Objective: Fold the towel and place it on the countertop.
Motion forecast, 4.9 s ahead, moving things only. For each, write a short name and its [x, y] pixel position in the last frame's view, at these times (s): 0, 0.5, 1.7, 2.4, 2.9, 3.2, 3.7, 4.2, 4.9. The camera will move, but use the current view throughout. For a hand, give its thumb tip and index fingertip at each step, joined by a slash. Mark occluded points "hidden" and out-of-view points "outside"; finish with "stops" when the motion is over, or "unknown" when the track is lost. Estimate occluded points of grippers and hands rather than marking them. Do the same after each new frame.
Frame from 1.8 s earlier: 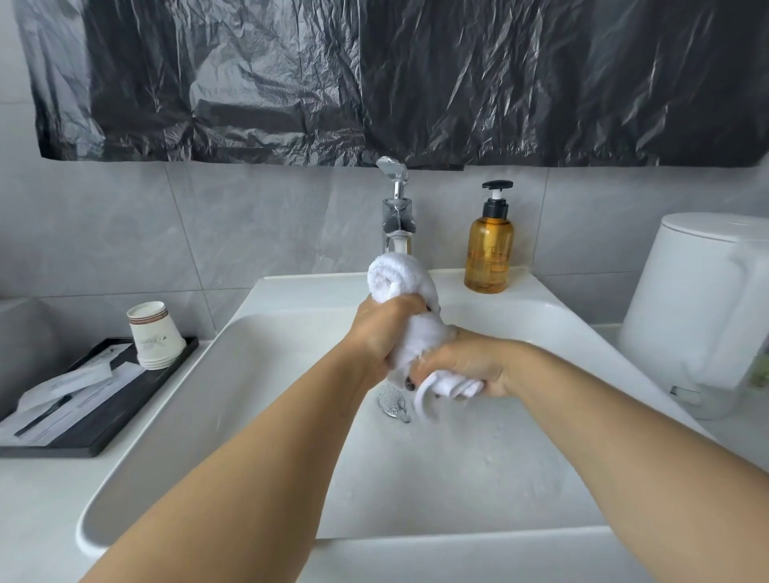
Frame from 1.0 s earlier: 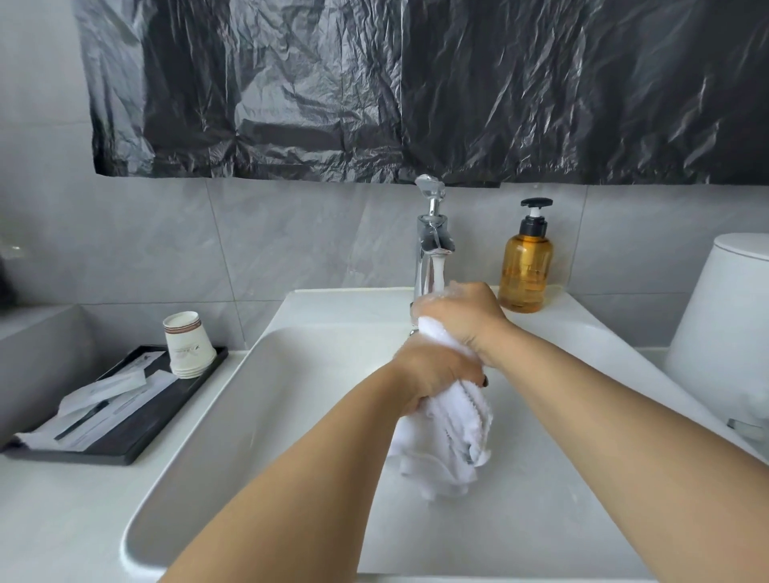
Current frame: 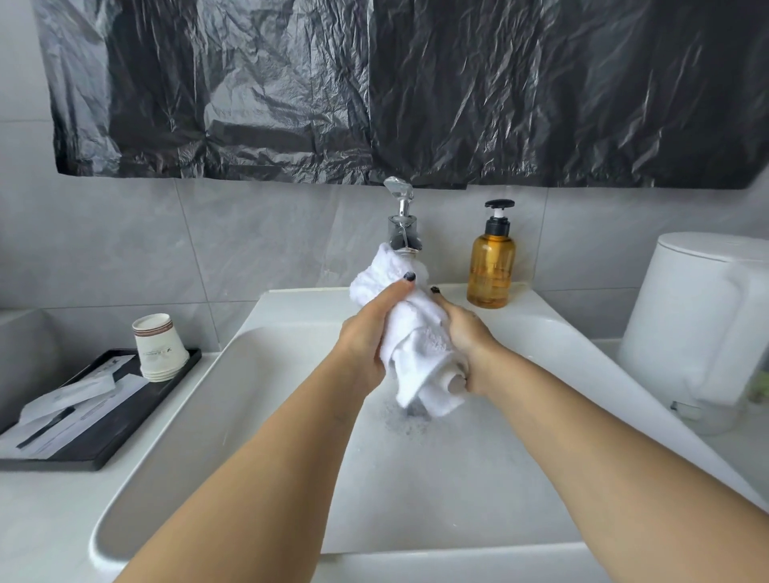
white towel with orange lettering: [412, 334] [400, 333] [394, 322] [389, 332] [403, 348] [408, 352] [406, 349] [375, 323] [405, 388]
left hand: [428, 283]/[410, 304] [403, 289]/[381, 296] [378, 303]/[378, 299] [395, 286]/[385, 301] [399, 292]/[371, 313] [417, 300]/[393, 316] [400, 305]/[383, 303] [356, 268]/[350, 286] [406, 355]/[399, 354]
right hand: [422, 294]/[409, 320] [417, 309]/[403, 330] [395, 306]/[397, 317] [393, 307]/[400, 291] [420, 318]/[416, 320] [442, 291]/[438, 301] [421, 290]/[417, 301] [413, 294]/[410, 326] [455, 297]/[455, 284]

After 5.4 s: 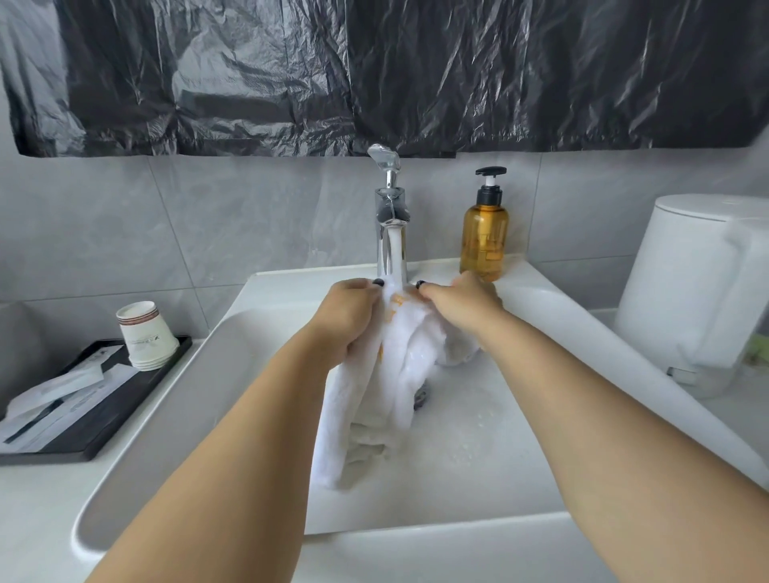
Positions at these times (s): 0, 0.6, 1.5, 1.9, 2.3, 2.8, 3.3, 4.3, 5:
white towel with orange lettering: [382, 373] [381, 359] [377, 358] [402, 347] [404, 362] [414, 362] [427, 352] [420, 358] [410, 332]
left hand: [374, 299]/[383, 306] [379, 275]/[387, 279] [365, 264]/[375, 273] [330, 253]/[342, 262] [355, 247]/[369, 254] [404, 315]/[397, 322] [324, 281]/[326, 284] [392, 320]/[365, 296] [396, 282]/[404, 284]
right hand: [415, 285]/[447, 291] [401, 279]/[397, 258] [392, 309]/[398, 284] [481, 345]/[478, 339] [392, 335]/[409, 330] [414, 294]/[417, 283] [497, 280]/[491, 275] [414, 285]/[441, 299] [409, 246]/[406, 253]

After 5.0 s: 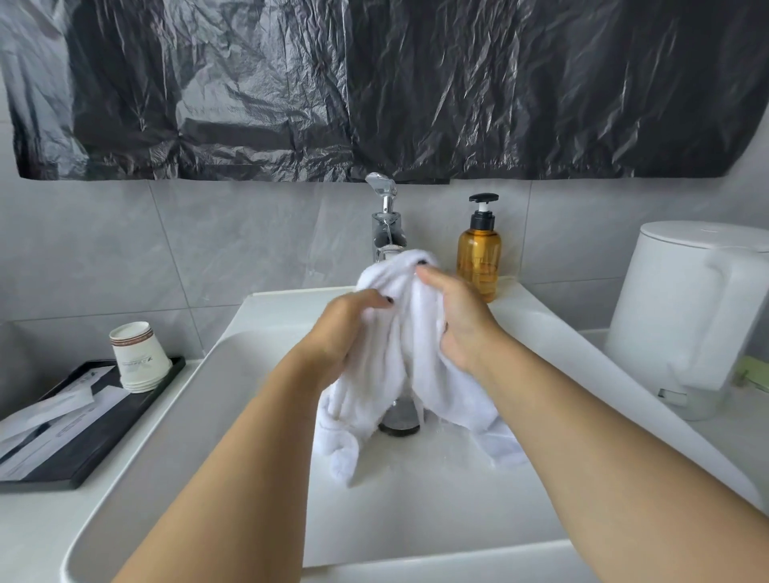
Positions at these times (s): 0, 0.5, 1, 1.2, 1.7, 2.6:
white towel with orange lettering: [406, 355] [414, 405] [409, 407] [409, 414] [407, 388] [409, 400]
left hand: [392, 306]/[399, 307] [433, 387]/[430, 374] [431, 383]/[432, 367] [434, 377]/[428, 368] [404, 315]/[398, 317] [450, 393]/[437, 381]
right hand: [404, 270]/[402, 276] [385, 310]/[425, 292] [368, 276]/[373, 295] [383, 295]/[378, 304] [365, 335]/[370, 348] [369, 311]/[401, 312]

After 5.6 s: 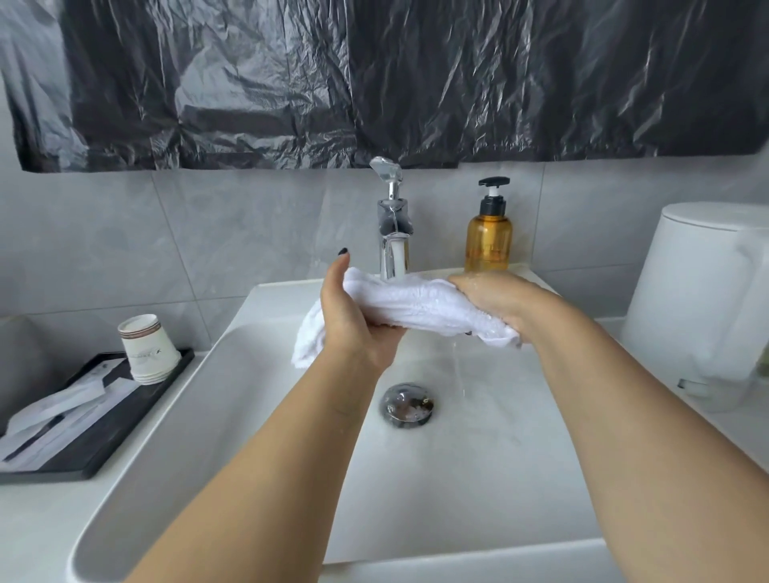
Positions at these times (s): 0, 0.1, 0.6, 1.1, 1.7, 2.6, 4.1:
white towel with orange lettering: [406, 308] [404, 311] [392, 329] [408, 327] [392, 335] [373, 329] [387, 415]
left hand: [355, 253]/[389, 281] [356, 252]/[383, 284] [395, 297]/[382, 311] [419, 314]/[420, 312] [392, 301]/[397, 301] [348, 286]/[366, 316] [434, 383]/[443, 386]
right hand: [553, 234]/[538, 230] [408, 300]/[433, 300] [429, 366]/[424, 295] [438, 352]/[432, 308] [396, 374]/[403, 371] [413, 418]/[367, 318] [417, 384]/[390, 291]

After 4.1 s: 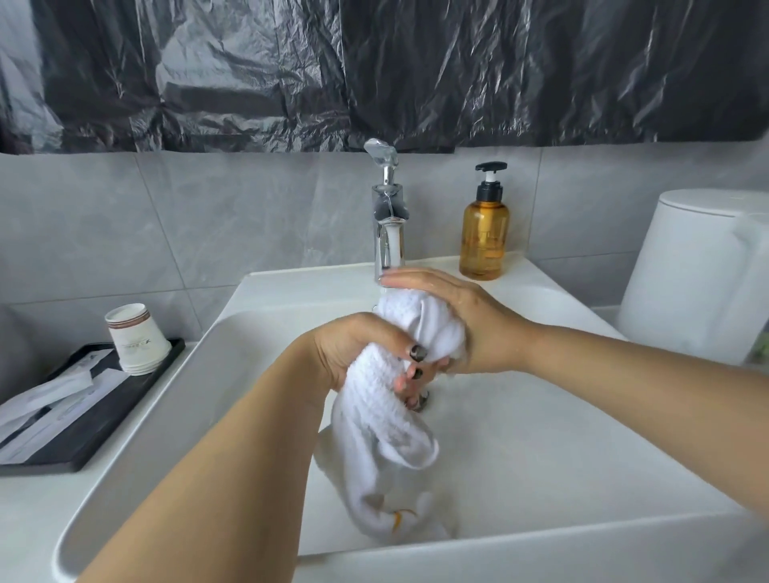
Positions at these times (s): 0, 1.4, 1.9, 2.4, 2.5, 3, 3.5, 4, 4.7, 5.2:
white towel with orange lettering: [382, 403] [360, 366] [351, 379] [368, 362] [386, 353] [405, 336] [412, 293] [395, 416] [420, 369] [439, 440]
left hand: [430, 370]/[439, 373] [371, 318]/[356, 298] [376, 341]/[358, 333] [369, 289]/[369, 285] [396, 285]/[390, 288] [381, 270]/[387, 271] [398, 279]/[382, 322] [412, 317]/[431, 333] [360, 272]/[355, 275] [428, 365]/[403, 355]
right hand: [412, 372]/[384, 277] [387, 337]/[384, 322] [382, 275]/[372, 271] [383, 269]/[365, 300] [399, 248]/[388, 279] [398, 255]/[415, 272] [477, 262]/[464, 272] [429, 299]/[431, 338] [503, 261]/[484, 263] [425, 333]/[460, 368]

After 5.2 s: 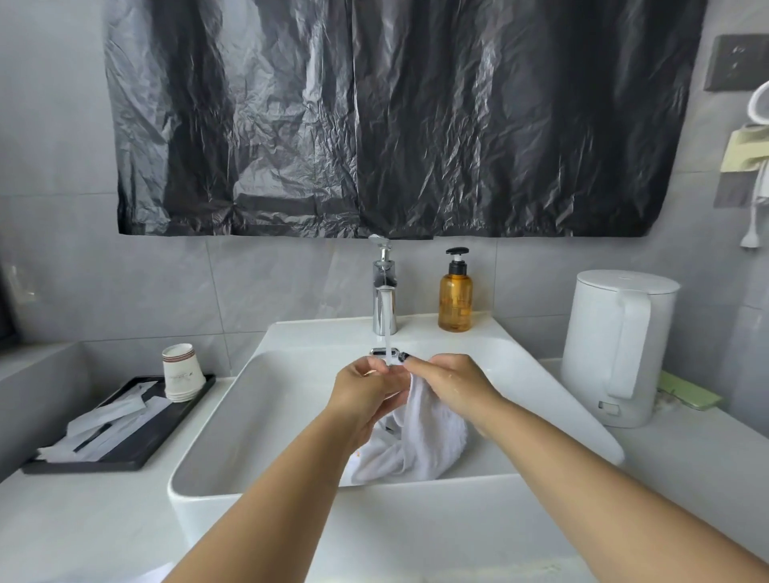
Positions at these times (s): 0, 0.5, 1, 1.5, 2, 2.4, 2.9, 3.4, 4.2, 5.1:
white towel with orange lettering: [412, 433] [431, 425] [411, 339] [386, 307] [399, 366] [394, 326] [393, 317] [392, 321] [392, 417] [400, 365]
left hand: [407, 384]/[390, 375] [412, 385]/[422, 387] [295, 258]/[299, 261] [255, 206]/[249, 207] [290, 306]/[276, 291] [276, 237]/[261, 229] [268, 189]/[250, 205] [267, 260]/[252, 273] [311, 460]/[328, 419] [331, 352]/[305, 325]
right hand: [405, 361]/[426, 384] [471, 346]/[470, 369] [499, 271]/[497, 272] [511, 194]/[502, 194] [525, 279]/[520, 267] [526, 219]/[516, 218] [526, 186]/[521, 188] [537, 261]/[532, 256] [472, 454]/[443, 423] [453, 333]/[474, 305]

